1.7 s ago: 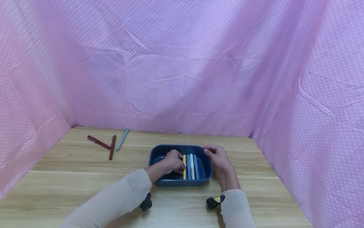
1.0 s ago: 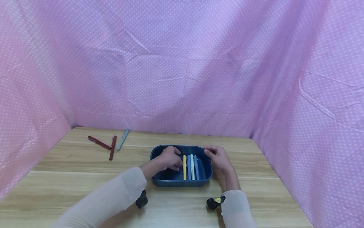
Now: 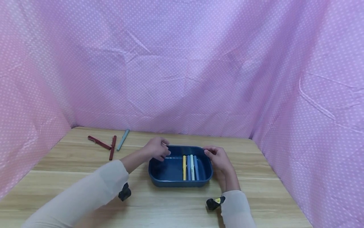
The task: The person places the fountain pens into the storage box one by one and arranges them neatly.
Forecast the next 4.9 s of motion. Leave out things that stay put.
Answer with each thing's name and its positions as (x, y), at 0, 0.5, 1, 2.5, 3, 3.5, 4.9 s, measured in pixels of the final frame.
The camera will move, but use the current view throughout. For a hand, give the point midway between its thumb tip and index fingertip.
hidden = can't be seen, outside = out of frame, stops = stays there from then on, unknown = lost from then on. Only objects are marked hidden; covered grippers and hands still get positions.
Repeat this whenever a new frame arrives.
left hand: (167, 150) (158, 144) (145, 143) (107, 138) (99, 140) (95, 142) (95, 145)

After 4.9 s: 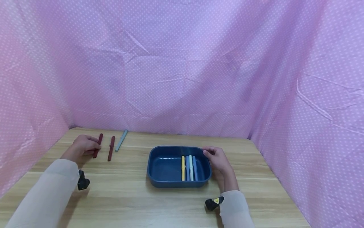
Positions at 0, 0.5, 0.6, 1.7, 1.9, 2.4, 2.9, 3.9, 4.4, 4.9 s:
dark red fountain pen: (98, 146) (98, 146) (99, 146) (104, 141) (106, 140) (111, 140) (118, 140) (129, 143) (136, 145) (142, 148)
left hand: (94, 146) (95, 146) (94, 146) (101, 140) (104, 139) (109, 138) (116, 139) (129, 141) (135, 144) (142, 147)

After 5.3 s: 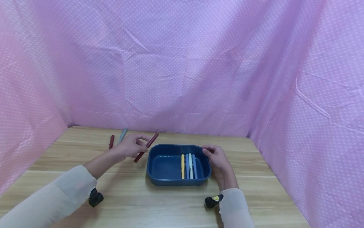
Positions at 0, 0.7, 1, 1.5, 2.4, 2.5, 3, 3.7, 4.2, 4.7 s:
dark red fountain pen: (146, 148) (153, 149) (156, 150) (163, 151) (172, 158) (173, 160) (175, 163) (178, 165) stops
left hand: (146, 147) (153, 147) (157, 148) (163, 151) (171, 158) (172, 160) (174, 163) (177, 166) stops

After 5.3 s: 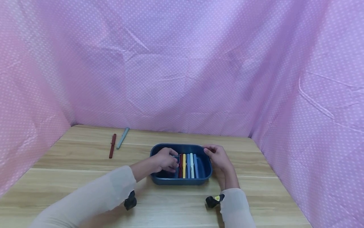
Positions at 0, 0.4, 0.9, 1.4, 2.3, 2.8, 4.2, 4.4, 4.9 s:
left hand: (176, 162) (171, 155) (160, 146) (150, 140) (130, 138) (120, 138) (107, 143) (107, 145) (108, 146)

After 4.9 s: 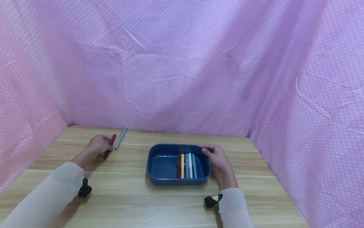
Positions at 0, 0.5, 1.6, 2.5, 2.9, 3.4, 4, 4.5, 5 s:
dark red fountain pen: (110, 146) (109, 145) (112, 142) (127, 141) (136, 143) (145, 145) (152, 150) (155, 152) (158, 153)
left hand: (106, 147) (106, 146) (110, 141) (125, 141) (136, 142) (145, 145) (152, 149) (156, 151) (158, 152)

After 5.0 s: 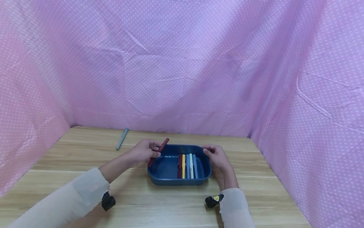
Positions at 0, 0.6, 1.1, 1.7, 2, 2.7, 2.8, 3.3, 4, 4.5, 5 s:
dark red fountain pen: (159, 153) (165, 154) (169, 158) (172, 161) (173, 163) (175, 166) stops
left hand: (159, 152) (166, 153) (169, 157) (171, 161) (173, 163) (175, 169) (175, 169) (174, 168) (165, 152) (154, 140) (138, 131)

